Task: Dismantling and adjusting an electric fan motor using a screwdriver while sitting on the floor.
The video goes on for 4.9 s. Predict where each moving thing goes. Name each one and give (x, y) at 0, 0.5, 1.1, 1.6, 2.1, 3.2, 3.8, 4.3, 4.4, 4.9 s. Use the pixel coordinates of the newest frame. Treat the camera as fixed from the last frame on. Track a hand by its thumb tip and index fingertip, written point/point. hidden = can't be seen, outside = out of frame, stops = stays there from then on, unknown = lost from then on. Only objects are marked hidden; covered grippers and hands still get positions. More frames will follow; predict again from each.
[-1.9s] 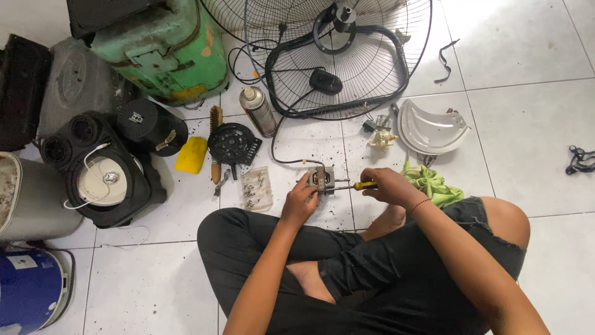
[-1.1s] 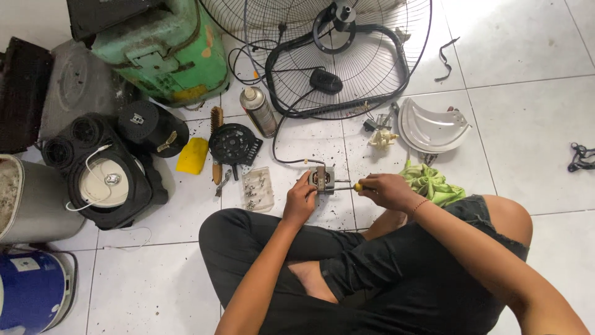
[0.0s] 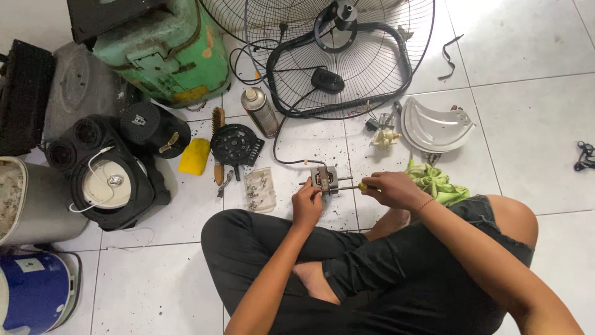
yellow and green screwdriver: (362, 187) (366, 189) (366, 192) (381, 174) (364, 163) (362, 171) stops
left hand: (318, 192)/(320, 191) (318, 192)/(319, 190) (319, 193)/(320, 191) (317, 200)/(307, 181) (309, 201)/(294, 177) (317, 192)/(309, 186) (321, 202)/(314, 178) (323, 203)/(311, 177) (313, 196)/(304, 171) (265, 186)/(261, 184)
right hand: (364, 193)/(365, 186) (366, 196)/(366, 186) (364, 195)/(363, 190) (378, 185)/(382, 178) (366, 179)/(375, 174) (334, 200)/(336, 179) (342, 204)/(346, 189) (345, 204)/(343, 187) (350, 201)/(343, 183) (351, 182)/(348, 171)

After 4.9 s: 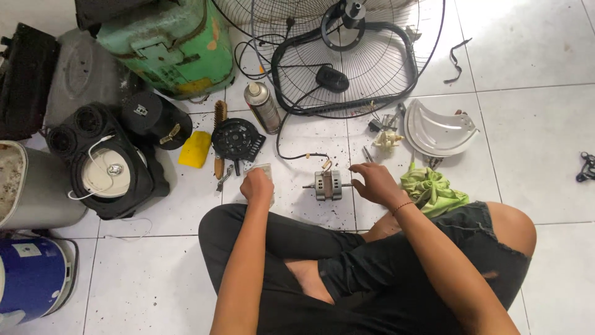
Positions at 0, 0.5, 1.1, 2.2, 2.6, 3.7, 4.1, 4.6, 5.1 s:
small metal bolt: hidden (270, 171) (330, 197) (329, 192) (329, 192) (329, 194) (329, 195) (329, 196) (335, 194)
left hand: (266, 182)/(262, 180) (271, 172)/(266, 173) (329, 202)/(328, 197) (328, 195)/(327, 191) (328, 195)/(326, 190) (327, 197)/(326, 191) (328, 198)/(326, 193) (327, 198)/(327, 193) (323, 196)/(325, 190)
right hand: (353, 181)/(350, 170) (350, 183)/(350, 173) (333, 193)/(339, 200) (333, 192)/(333, 197) (333, 193)/(333, 192) (333, 194)/(331, 196) (333, 196)/(332, 197) (333, 196)/(332, 202) (337, 190)/(335, 194)

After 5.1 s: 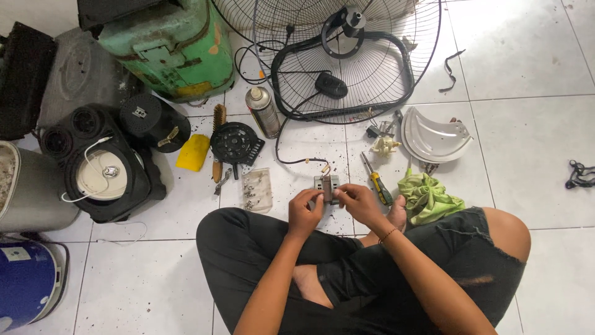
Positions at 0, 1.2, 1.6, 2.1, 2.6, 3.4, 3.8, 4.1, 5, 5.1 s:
left hand: (323, 197)/(324, 192) (318, 191)/(317, 191) (324, 197)/(323, 195) (324, 197)/(322, 195) (323, 198)/(321, 197) (323, 196)/(326, 197) (312, 188)/(306, 195) (323, 197)/(326, 193) (321, 197)/(319, 197) (322, 198)/(319, 198)
right hand: (336, 192)/(333, 196) (340, 197)/(341, 198) (337, 196)/(337, 195) (336, 197)/(335, 192) (338, 198)/(335, 186) (332, 197)/(331, 190) (338, 188)/(337, 182) (330, 197)/(328, 191) (337, 201)/(338, 199) (336, 200)/(337, 198)

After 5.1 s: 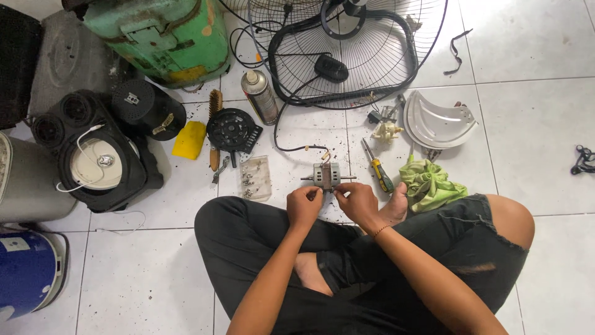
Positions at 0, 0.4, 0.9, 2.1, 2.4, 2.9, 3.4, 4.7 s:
yellow and green screwdriver: (377, 163) (377, 163) (377, 163) (378, 146) (383, 146) (378, 145) (364, 162) (366, 154)
right hand: (335, 192)/(336, 189) (334, 192)/(335, 190) (333, 192)/(335, 189) (375, 150)/(381, 147) (375, 145)/(381, 138) (370, 149)/(374, 144) (360, 168)/(358, 159) (357, 153)/(366, 148)

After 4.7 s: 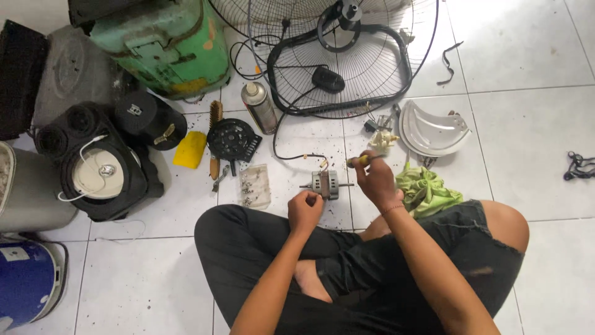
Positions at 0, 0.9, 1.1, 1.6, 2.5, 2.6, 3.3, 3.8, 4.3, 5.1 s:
yellow and green screwdriver: (363, 160) (365, 189) (365, 190) (363, 190) (364, 195) (364, 196) (364, 192) (364, 192) (363, 191) (361, 187)
right hand: (355, 159)/(363, 154) (368, 196)/(358, 185) (371, 198)/(359, 188) (368, 197)/(357, 187) (368, 205)/(357, 194) (366, 205)/(356, 195) (368, 201)/(357, 191) (368, 199)/(363, 188) (364, 197)/(356, 189) (362, 191)/(359, 185)

